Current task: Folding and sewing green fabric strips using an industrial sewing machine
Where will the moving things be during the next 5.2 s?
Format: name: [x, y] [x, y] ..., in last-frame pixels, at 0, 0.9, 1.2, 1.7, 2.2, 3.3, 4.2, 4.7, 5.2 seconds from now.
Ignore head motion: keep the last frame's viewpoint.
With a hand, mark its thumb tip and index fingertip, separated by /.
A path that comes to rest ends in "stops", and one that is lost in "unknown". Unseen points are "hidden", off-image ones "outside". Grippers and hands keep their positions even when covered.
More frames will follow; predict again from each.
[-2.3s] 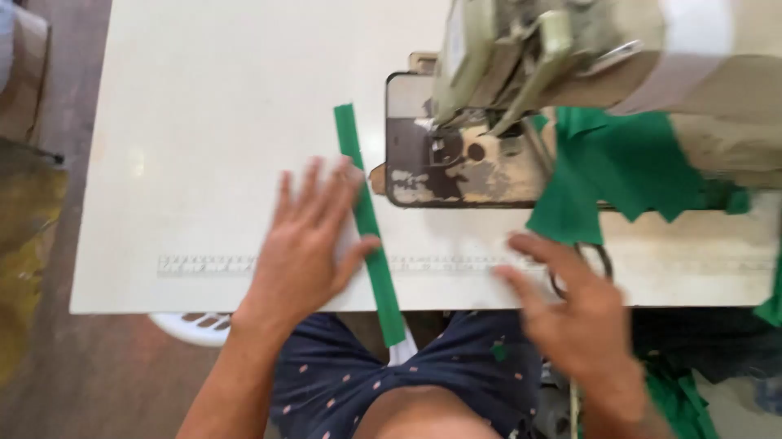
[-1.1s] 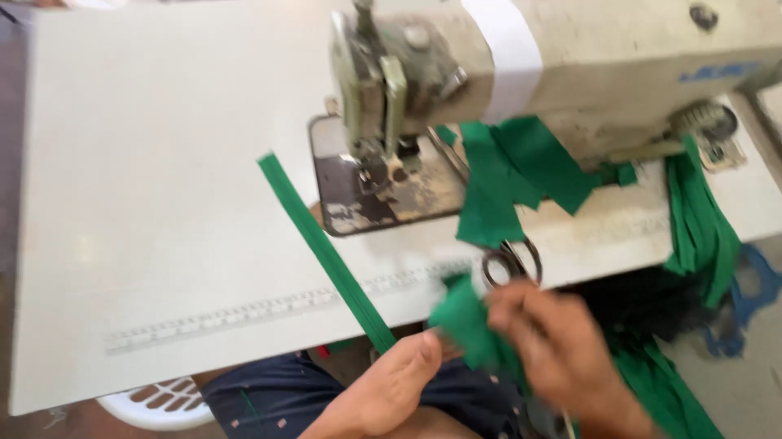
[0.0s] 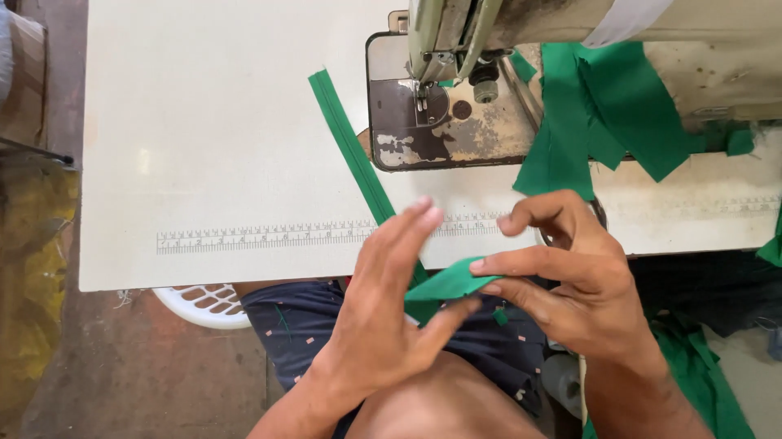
green zipper: [369, 185] [369, 185] [369, 185] [369, 185] [369, 185] [369, 185] [369, 185] [362, 150] [417, 144]
green fabric strip: [446, 287] [447, 261] [443, 291] [417, 266] [394, 242] [369, 216] [372, 215] [373, 218] [405, 214]
left hand: [473, 295]/[435, 215] [458, 287]/[440, 253] [438, 275]/[443, 254] [407, 217]/[402, 214] [342, 134]/[345, 143] [334, 132]/[324, 138] [336, 144]/[326, 136] [372, 164]/[337, 128] [424, 172]/[402, 125]
right hand: [491, 284]/[482, 263] [470, 297]/[451, 263] [457, 260]/[467, 246] [437, 282]/[425, 245] [413, 299]/[424, 305] [412, 313]/[417, 323] [420, 305]/[422, 314] [445, 321]/[449, 306] [426, 205]/[418, 142]

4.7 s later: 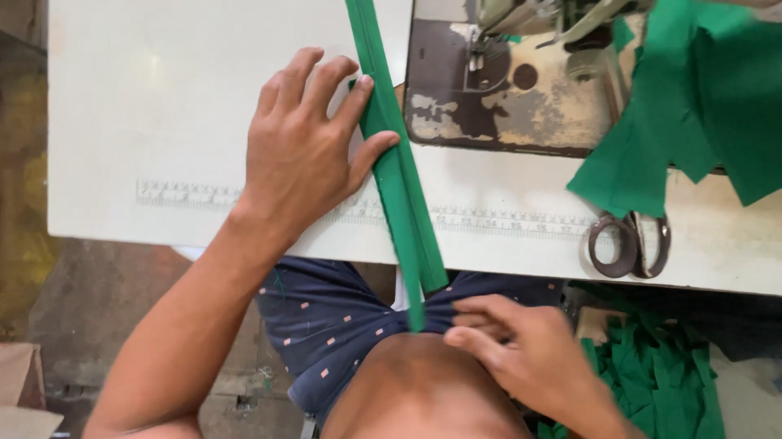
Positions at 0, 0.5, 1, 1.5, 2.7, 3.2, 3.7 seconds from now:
green zipper: [398, 132] [483, 104] [468, 87] [481, 88] [488, 102] [486, 112] [478, 113]
green fabric strip: [393, 201] [433, 205] [437, 194] [442, 190] [457, 184] [460, 180] [455, 176]
left hand: [402, 135]/[365, 82] [465, 156]/[448, 90] [465, 147]/[447, 85] [458, 138]/[458, 72] [478, 140]/[472, 54] [481, 156]/[489, 83] [477, 152]/[488, 77]
right hand: [456, 326]/[462, 307] [460, 196]/[465, 116] [454, 194]/[457, 113] [450, 192]/[462, 112] [475, 171]/[480, 86] [617, 30]/[527, 69] outside

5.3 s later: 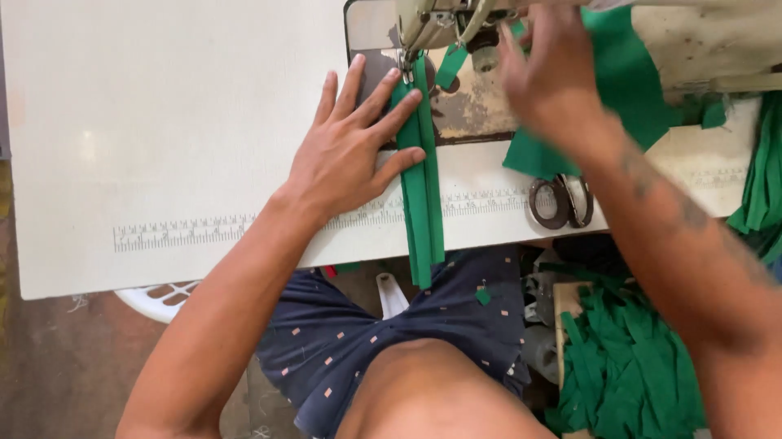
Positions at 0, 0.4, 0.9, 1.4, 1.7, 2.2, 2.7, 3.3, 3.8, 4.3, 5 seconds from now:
green zipper: [430, 140] [429, 142] [429, 133] [427, 139] [425, 141] [430, 140] [428, 135] [426, 129] [423, 92] [422, 88] [427, 102]
green fabric strip: [415, 189] [406, 174] [416, 170] [408, 168] [407, 168] [417, 174] [414, 171] [412, 173] [410, 142] [408, 123] [410, 124]
left hand: [424, 149]/[417, 84] [371, 146]/[377, 114] [409, 175]/[411, 143] [416, 184]/[413, 145] [418, 189]/[413, 149] [431, 195]/[419, 154] [422, 188]/[414, 133] [411, 157]/[403, 103] [408, 127]/[395, 67] [380, 179]/[380, 154] [415, 178]/[419, 157]
right hand: [525, 23]/[533, 25] [423, 280]/[411, 294] [414, 272]/[427, 294] [409, 279]/[407, 302] [408, 276]/[401, 298] [435, 205]/[449, 164] [415, 218]/[413, 156] [415, 219]/[409, 159] [416, 188]/[408, 130] [420, 226]/[412, 191] [421, 250]/[425, 228]

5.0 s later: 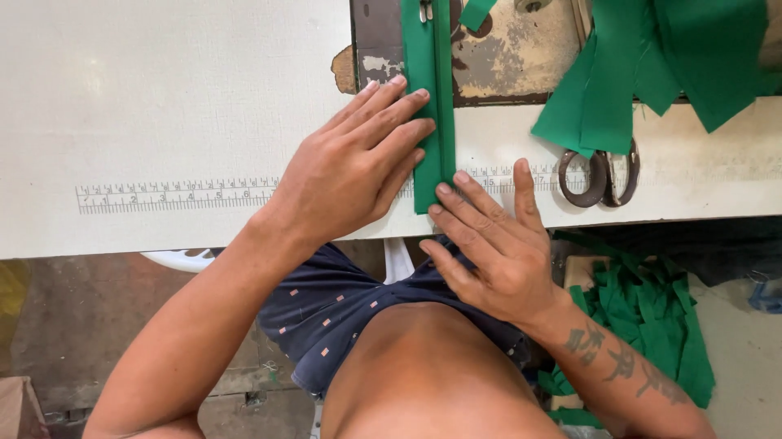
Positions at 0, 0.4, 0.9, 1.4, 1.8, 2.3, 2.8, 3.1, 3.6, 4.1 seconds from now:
green zipper: [445, 55] [446, 57] [444, 55] [443, 55] [442, 55] [441, 32] [436, 8] [439, 23] stops
green fabric strip: [422, 83] [421, 84] [419, 82] [419, 81] [421, 91] [419, 66] [414, 30] [413, 21] [413, 18] [412, 8]
left hand: [423, 153]/[430, 126] [428, 164]/[426, 135] [424, 163]/[423, 138] [432, 168]/[419, 140] [419, 127]/[418, 99] [423, 100]/[415, 43] [418, 59]/[406, 25] [414, 132]/[414, 107] [414, 126]/[414, 102] outside
right hand: [425, 237]/[431, 212] [439, 220]/[456, 220] [428, 201]/[443, 222] [421, 201]/[454, 196] [423, 183]/[426, 135] [426, 160]/[428, 123] [426, 123]/[422, 78] [426, 168]/[424, 128] [413, 188]/[420, 125] [417, 155]/[416, 90]

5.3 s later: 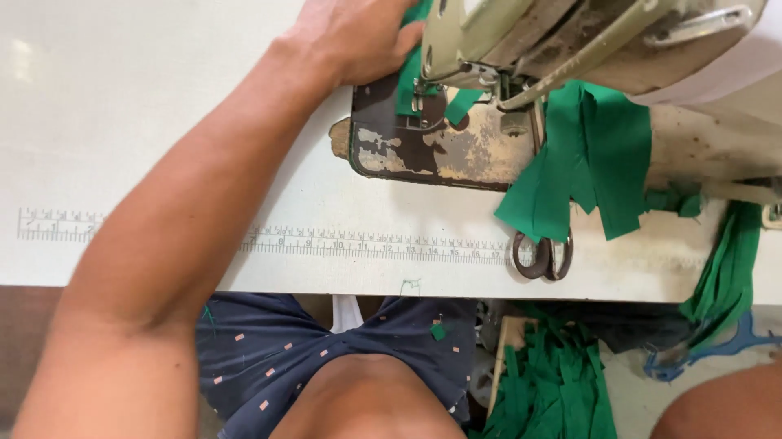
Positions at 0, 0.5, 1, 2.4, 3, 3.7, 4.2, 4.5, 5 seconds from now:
green zipper: hidden [411, 33] outside [240, 250] [234, 249] [321, 143] [333, 173] stops
green fabric strip: hidden [403, 48] outside [256, 264] [247, 260] [303, 184] [321, 217] stops
metal scissors: [541, 238] [541, 238] [541, 238] [421, 306] [416, 294] [547, 177] stops
pile of green fabric pieces: [584, 156] [584, 156] [584, 156] [584, 156] [584, 156] [584, 156] [591, 140] [568, 138] [597, 154]

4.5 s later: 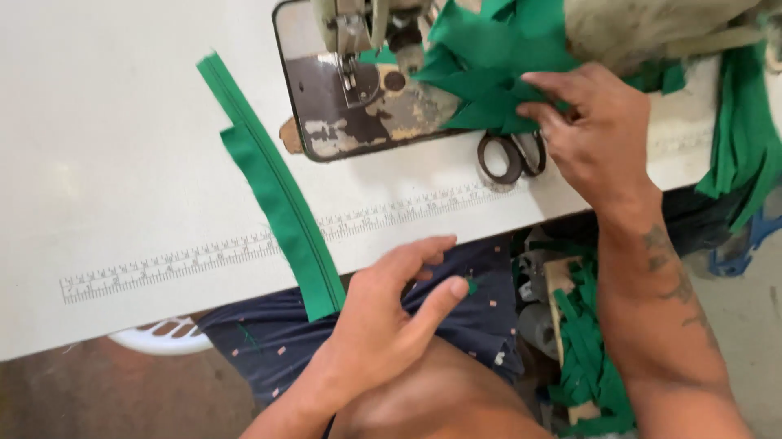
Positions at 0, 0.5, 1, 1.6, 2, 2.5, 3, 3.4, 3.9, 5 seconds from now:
green zipper: [283, 177] [283, 177] [283, 177] [283, 177] [283, 177] [283, 177] [283, 177] [283, 177] [301, 217] [360, 202]
green fabric strip: [279, 222] [279, 222] [279, 222] [279, 222] [279, 222] [279, 222] [279, 222] [279, 222] [298, 260] [343, 256]
green fabric strip: hidden [669, 6] [381, 221] [418, 249] [409, 240] [420, 300] [380, 257] [339, 297] [346, 254] [384, 215]
pile of green fabric pieces: [495, 67] [530, 76] stops
left hand: [458, 284]/[450, 241] [437, 291]/[444, 267] [383, 199]/[412, 174] [399, 256]/[396, 251] [388, 273]/[394, 234] [418, 264]/[414, 259] [326, 170]/[328, 187] [281, 192]/[276, 203] [284, 153]/[278, 163] [364, 144]/[355, 125]
right hand: [530, 98]/[531, 75] outside [454, 311]/[454, 273] [416, 241]/[423, 235] [402, 267]/[413, 222] [440, 258]/[433, 245] [377, 291]/[381, 284] [337, 305]/[348, 311] [371, 291]/[372, 295] [408, 207]/[413, 177]

